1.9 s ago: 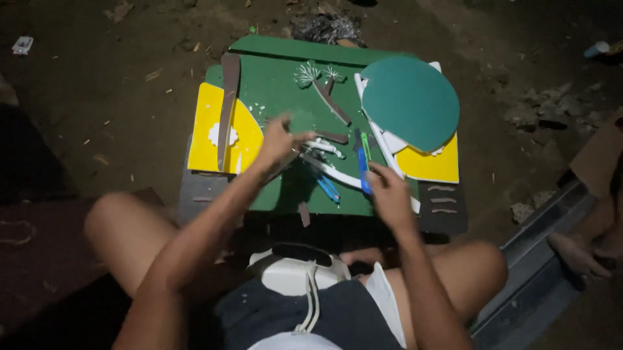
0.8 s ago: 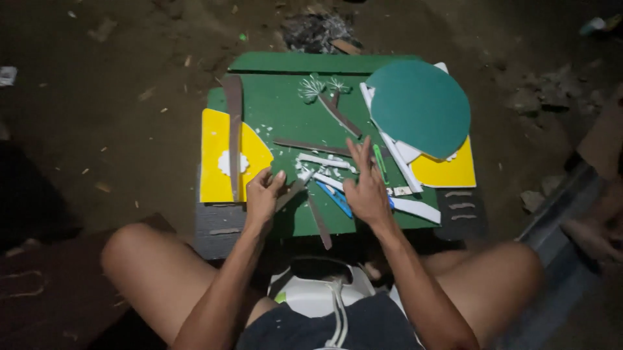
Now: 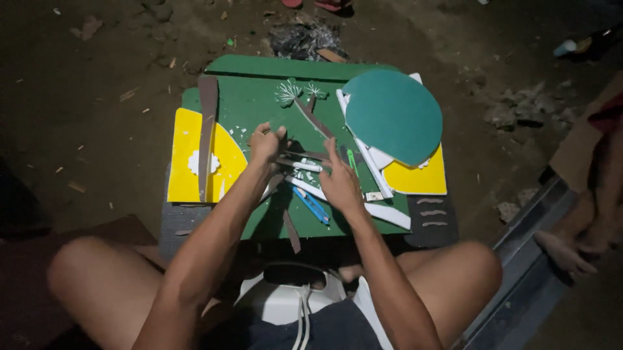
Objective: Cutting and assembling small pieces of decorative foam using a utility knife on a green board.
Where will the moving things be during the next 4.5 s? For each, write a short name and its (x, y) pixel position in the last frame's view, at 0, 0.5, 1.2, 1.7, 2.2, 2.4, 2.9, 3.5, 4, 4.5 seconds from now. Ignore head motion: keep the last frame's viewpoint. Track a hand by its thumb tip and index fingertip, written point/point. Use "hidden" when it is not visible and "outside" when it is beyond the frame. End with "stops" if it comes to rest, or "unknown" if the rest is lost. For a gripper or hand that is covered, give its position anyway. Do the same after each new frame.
small green scalloped foam piece: (276, 126) (286, 134) (285, 135) (301, 134) (290, 131) (292, 106) (290, 115) (301, 140) (274, 168) (271, 173)
dark blue-handled knife: (351, 202) (351, 202) (351, 202) (351, 202) (351, 202) (351, 202) (351, 202) (347, 180) (345, 169) (360, 160)
left hand: (284, 129)/(272, 125) (288, 137)/(280, 134) (283, 139)/(280, 137) (304, 141)/(295, 136) (293, 130)/(269, 115) (295, 105)/(263, 61) (294, 119)/(287, 113) (302, 146)/(296, 140) (271, 168)/(268, 161) (267, 175)/(264, 169)
right hand: (325, 174)/(333, 137) (312, 171)/(320, 143) (312, 142)/(340, 122) (296, 143)/(309, 139) (331, 145)/(363, 114) (370, 108)/(382, 87) (374, 125)/(380, 119) (305, 151)/(305, 149) (347, 179)/(355, 174) (360, 171)/(370, 156)

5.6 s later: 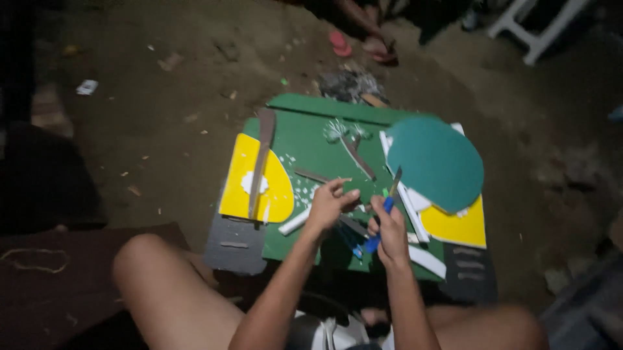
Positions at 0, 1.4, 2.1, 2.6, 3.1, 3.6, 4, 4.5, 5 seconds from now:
small green scalloped foam piece: (358, 189) (293, 186) (351, 162) (311, 186) (304, 188) (306, 185) (306, 185) (325, 196) (333, 197)
light blue utility knife: (351, 243) (351, 243) (351, 229) (382, 207) (365, 209) (351, 203) (338, 205) (351, 193) (353, 192)
long curved white foam strip: (413, 254) (413, 254) (395, 231) (374, 231) stops
left hand: (359, 193)/(353, 182) (288, 189)/(284, 177) (343, 163)/(336, 154) (311, 195)/(303, 175) (303, 194)/(294, 186) (302, 189)/(298, 185) (303, 190)/(299, 182) (323, 203)/(318, 178) (325, 197)/(323, 189)
right hand: (375, 198)/(374, 201) (394, 219)/(402, 214) (358, 247)/(366, 244) (388, 232)/(386, 216) (368, 208)/(361, 209) (353, 210)/(352, 205) (343, 216)/(347, 203) (338, 204)/(352, 197) (340, 200)/(352, 198)

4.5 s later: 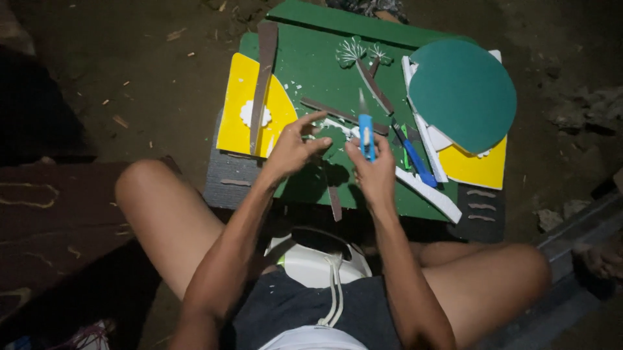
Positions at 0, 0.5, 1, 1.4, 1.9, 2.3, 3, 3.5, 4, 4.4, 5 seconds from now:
small green scalloped foam piece: (334, 137) (341, 139) (326, 130) (322, 131) (321, 134) (321, 133) (319, 130) (321, 136) (319, 135) (320, 135) (340, 148)
light blue utility knife: (366, 134) (369, 133) (342, 145) (336, 150) (333, 150) (336, 150) (361, 144) (342, 148) (339, 149) (345, 150) (364, 136)
left hand: (332, 145)/(326, 116) (333, 139)/(329, 129) (317, 133)/(315, 125) (313, 135)/(310, 125) (310, 136)/(311, 125) (314, 137)/(314, 127) (316, 136)/(309, 122) (317, 143)/(314, 128) (315, 141)/(311, 128) (316, 142)/(311, 128) (338, 149)/(334, 135)
right hand: (349, 146)/(363, 138) (350, 141)/(362, 139) (343, 157)/(344, 135) (338, 166)/(338, 145) (338, 170)/(336, 146) (338, 166)/(340, 144) (357, 154)/(363, 140) (344, 158)/(345, 141) (346, 163)/(346, 147) (350, 163)/(353, 147) (351, 147)/(365, 140)

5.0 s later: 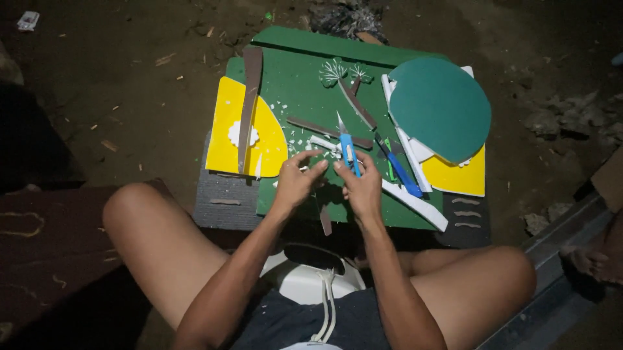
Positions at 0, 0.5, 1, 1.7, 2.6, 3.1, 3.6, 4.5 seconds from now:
small green scalloped foam piece: (326, 164) (341, 159) (322, 160) (309, 153) (324, 158) (331, 155) (330, 153) (316, 160)
light blue utility knife: (349, 152) (369, 150) (351, 159) (368, 161) (353, 158) (359, 156) (360, 158) (345, 161)
left hand: (324, 166)/(320, 153) (322, 169)/(319, 142) (312, 159)/(301, 156) (309, 156)/(295, 154) (316, 155)/(309, 148) (318, 151)/(319, 144) (325, 161)/(317, 149) (316, 162)/(311, 155)
right hand: (337, 164)/(350, 155) (359, 159)/(367, 158) (351, 158)/(353, 155) (370, 159)/(368, 154) (341, 158)/(344, 153) (340, 162)/(348, 156) (338, 161)/(350, 157) (327, 167)/(336, 162)

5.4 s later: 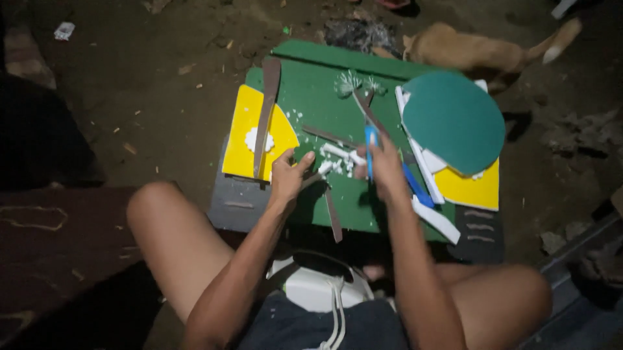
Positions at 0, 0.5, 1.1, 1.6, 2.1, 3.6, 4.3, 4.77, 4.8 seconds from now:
small green scalloped foam piece: (308, 151) (308, 150) (306, 155) (259, 31) (299, 130) hidden (290, 102) (309, 136) (309, 136)
light blue utility knife: (371, 145) (377, 162) (364, 150) (521, 67) (441, 159) (468, 114) (468, 136) (382, 150) (381, 150)
left hand: (302, 155)/(298, 152) (313, 155)/(308, 151) (313, 158)/(304, 151) (270, 46)/outside (301, 128)/(285, 123) (362, 102)/(362, 36) (280, 104)/(279, 103) (312, 136)/(306, 130) (313, 136)/(307, 130)
right hand: (372, 147)/(378, 134) (365, 169)/(372, 165) (351, 158)/(362, 144) (491, 79)/(502, 65) (431, 156)/(435, 157) (451, 115)/(454, 111) (468, 123)/(460, 131) (368, 158)/(384, 143) (369, 159)/(383, 144)

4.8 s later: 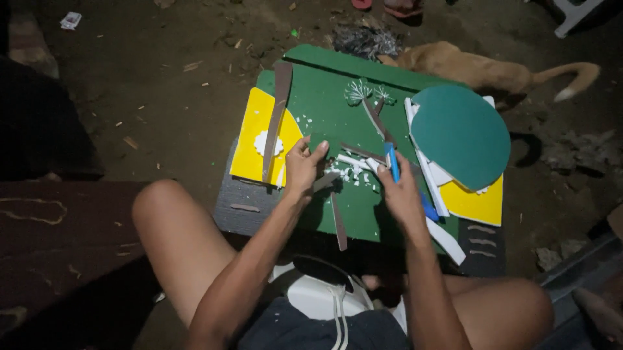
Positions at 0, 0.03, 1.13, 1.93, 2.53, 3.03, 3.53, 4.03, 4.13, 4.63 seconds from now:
small green scalloped foam piece: (320, 144) (320, 144) (364, 160) (341, 170) (326, 159) (320, 154) (318, 155) (320, 158) stops
light blue utility knife: (392, 162) (391, 163) (391, 163) (369, 166) (370, 165) (351, 168) (343, 175) stops
left hand: (324, 144)/(318, 138) (325, 144)/(318, 138) (340, 167)/(335, 158) (330, 163)/(329, 157) (328, 164)/(320, 151) (321, 160)/(316, 149) (315, 166)/(316, 150) (318, 167)/(320, 152) (317, 167)/(319, 152) (319, 172)/(323, 157)
right hand: (379, 169)/(394, 155) (379, 170)/(393, 157) (373, 162)/(380, 166) (355, 172)/(358, 169) (375, 173)/(375, 163) (358, 181)/(357, 169) (348, 186)/(348, 173) stops

